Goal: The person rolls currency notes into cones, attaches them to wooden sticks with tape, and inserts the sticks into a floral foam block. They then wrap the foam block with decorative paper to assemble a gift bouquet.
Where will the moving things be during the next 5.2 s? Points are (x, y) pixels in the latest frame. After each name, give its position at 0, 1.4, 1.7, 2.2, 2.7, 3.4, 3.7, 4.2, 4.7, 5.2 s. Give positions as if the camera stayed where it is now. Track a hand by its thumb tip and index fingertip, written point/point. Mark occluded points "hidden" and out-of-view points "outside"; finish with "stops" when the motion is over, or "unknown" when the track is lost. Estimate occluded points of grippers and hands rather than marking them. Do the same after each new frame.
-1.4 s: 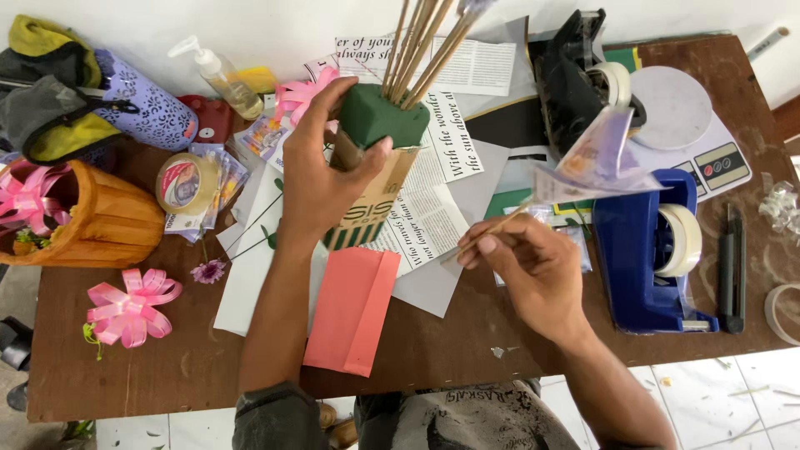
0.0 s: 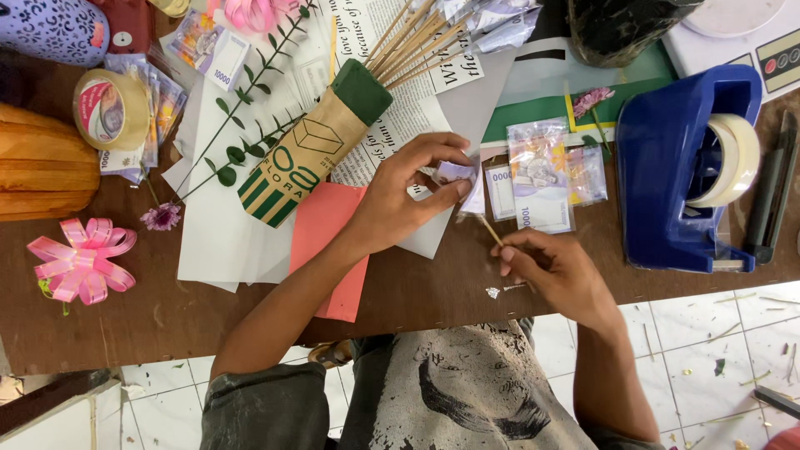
purple banknote cone on wooden stick: (465, 188) (463, 187) (469, 187) (485, 190) (499, 213) (503, 230) (507, 230) (499, 229) (505, 227) (504, 220)
left hand: (467, 190)/(469, 159) (451, 178)/(461, 175) (455, 197)/(462, 166) (469, 192)/(465, 178) (474, 211)/(475, 196) (476, 221)/(480, 203) (477, 219)/(481, 204) (482, 218)/(487, 201) (489, 214)/(500, 203) (481, 209)/(487, 197)
right hand: (504, 256)/(493, 256) (466, 205)/(480, 201) (466, 205)/(484, 201) (485, 210)/(511, 196) (493, 230)/(508, 192) (498, 266)/(510, 232) (502, 266)/(520, 240) (498, 260)/(519, 223) (502, 255)/(523, 193) (514, 239)/(524, 190)

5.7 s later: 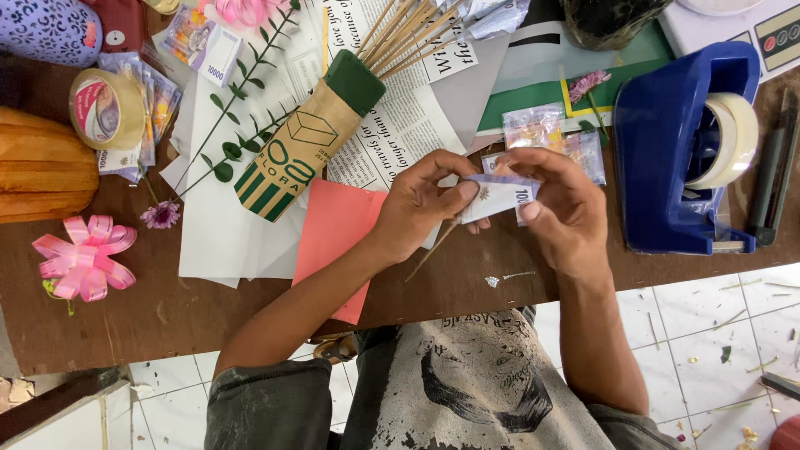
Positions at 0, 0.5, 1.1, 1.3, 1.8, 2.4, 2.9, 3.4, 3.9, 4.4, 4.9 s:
purple banknote cone on wooden stick: (496, 198) (522, 200) (503, 204) (505, 203) (506, 204) (510, 197) (515, 198) (523, 195) (530, 197) (524, 191) (524, 192)
left hand: (472, 189)/(475, 176) (481, 213)/(478, 200) (488, 217)/(474, 215) (490, 226)/(479, 210) (489, 215)/(495, 197) (490, 223)/(497, 183) (488, 212)/(497, 191) (488, 211)/(496, 198) (488, 226)/(497, 210) (485, 211)/(496, 202) (479, 207)/(494, 200)
right hand: (520, 202)/(521, 152) (524, 233)/(541, 236) (511, 216)/(507, 209) (508, 209)/(509, 206) (525, 193)/(527, 190) (532, 189)/(537, 189) (521, 192)/(530, 194) (532, 190)/(553, 176) (521, 195)/(539, 176) (546, 193)/(568, 169) (523, 216)/(527, 216)

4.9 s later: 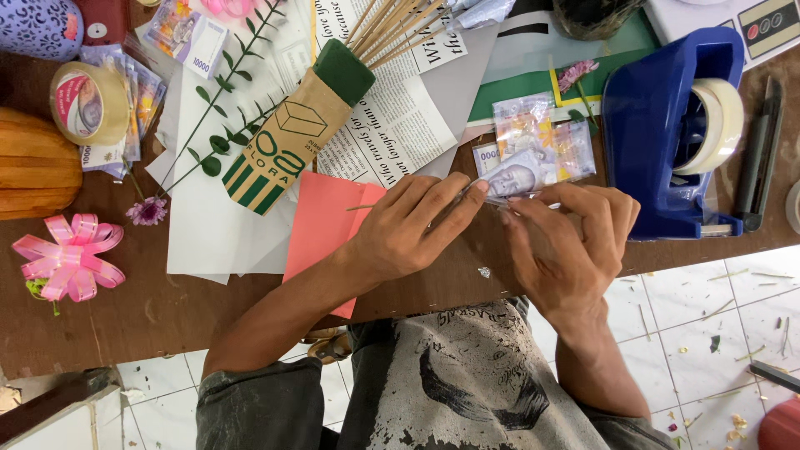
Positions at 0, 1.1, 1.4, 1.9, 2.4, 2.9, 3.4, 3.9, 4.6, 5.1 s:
purple banknote cone on wooden stick: (512, 179) (518, 189) (522, 182) (522, 173) (512, 164) (518, 160) (525, 168) (523, 183) (522, 181) (517, 186)
left hand: (468, 195)/(483, 186) (478, 215)/(486, 212) (468, 194)/(490, 190) (472, 192)/(473, 190) (476, 188)/(468, 177) (468, 186)/(469, 170) (472, 191)/(474, 179) (475, 202)/(484, 184) (469, 208)/(483, 208) (468, 204)/(475, 220)
right hand: (512, 203)/(516, 202) (511, 200)/(513, 197) (515, 188)/(527, 200) (518, 176)/(532, 187) (520, 166)/(525, 177) (547, 176)/(570, 156) (570, 172)/(586, 137) (561, 170)/(579, 162) (548, 153)/(566, 144) (546, 162)/(564, 154)

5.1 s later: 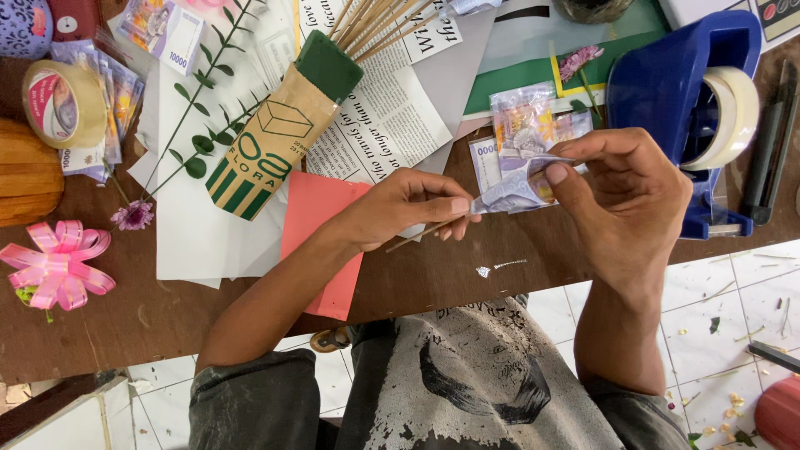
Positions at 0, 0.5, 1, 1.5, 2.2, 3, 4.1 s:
purple banknote cone on wooden stick: (516, 189) (514, 200) (518, 184) (504, 163) (499, 165) (522, 182) (518, 168)
left hand: (465, 208)/(472, 223) (466, 215)/(466, 231) (463, 214)/(477, 222) (469, 201)/(483, 182) (468, 201)/(479, 185) (472, 215)/(478, 198) (472, 203)/(477, 198)
right hand: (548, 163)/(566, 155) (549, 177)/(565, 158) (551, 195)/(551, 188) (450, 215)/(458, 210) (461, 223)/(464, 210) (548, 190)/(570, 192) (480, 205)/(500, 195)

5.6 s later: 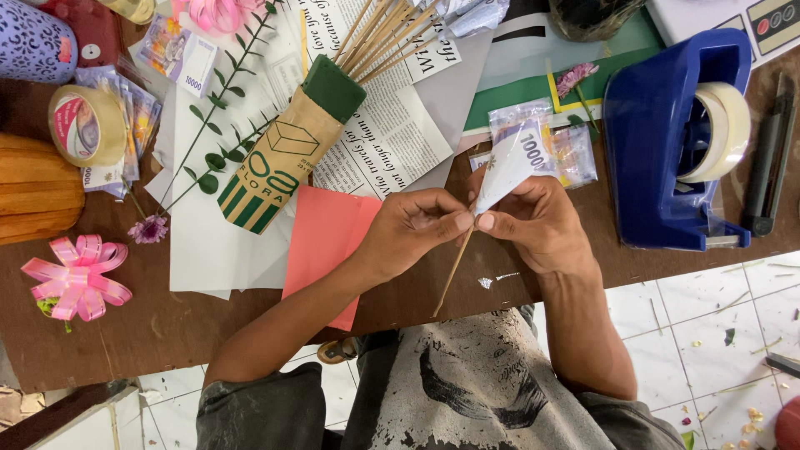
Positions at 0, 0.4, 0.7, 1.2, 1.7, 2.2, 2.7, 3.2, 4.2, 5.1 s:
purple banknote cone on wooden stick: (510, 167) (513, 166) (520, 185) (522, 177) (516, 179) (548, 254) (544, 237) (539, 212) stops
piece of clear tape: hidden hidden hidden hidden hidden (710, 209) (727, 243) (693, 256) (484, 235) (482, 231)
left hand: (467, 217)/(471, 222) (468, 222)/(474, 213) (470, 223)/(476, 217) (466, 220)/(471, 218) (457, 218)/(461, 217) (477, 250)/(483, 248) (471, 235)/(475, 237) (470, 235)/(474, 234) (470, 248)/(479, 243) (474, 240)/(471, 251)
right hand: (471, 221)/(473, 199) (475, 216)/(477, 192) (473, 226)/(484, 200) (504, 228)/(508, 206) (739, 257)/(732, 251) (721, 224)/(725, 220) (736, 258)/(738, 263) (693, 254)/(700, 257) (491, 238)/(496, 244) (483, 249)/(483, 241)

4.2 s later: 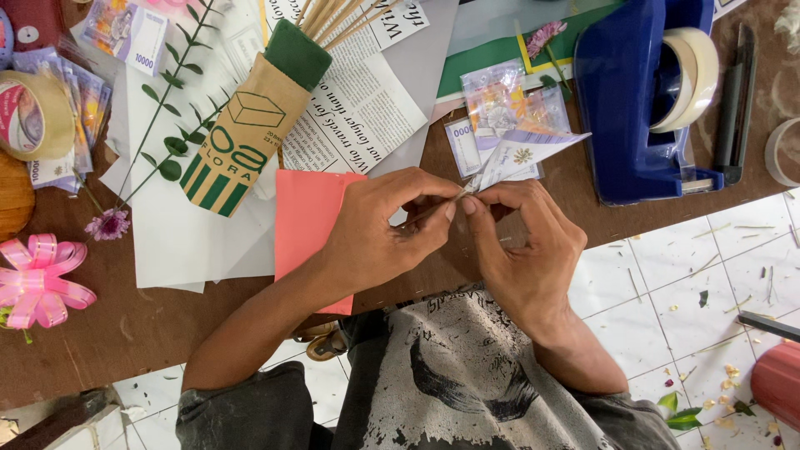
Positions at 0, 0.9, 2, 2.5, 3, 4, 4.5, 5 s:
green floral foam block in paper sleeve with sticks: (255, 116) (255, 116) (255, 116) (255, 116) (255, 116) (275, 66) (250, 109) outside
purple banknote cone on wooden stick: (515, 156) (518, 163) (514, 149) (506, 143) (504, 148) (579, 59) (614, 46) outside
left hand: (451, 208)/(461, 200) (454, 197)/(453, 208) (447, 185)/(461, 176) (446, 174)/(439, 186) (443, 177)/(428, 189) (318, 42)/(289, 17) (293, 47)/(268, 1) (328, 2)/outside
right hand: (472, 195)/(477, 201) (465, 210)/(464, 203) (467, 197)/(466, 195) (465, 189)/(472, 169) (476, 179)/(490, 202) (473, 158)/(467, 155) (498, 140)/(497, 143) (533, 73)/(531, 75)

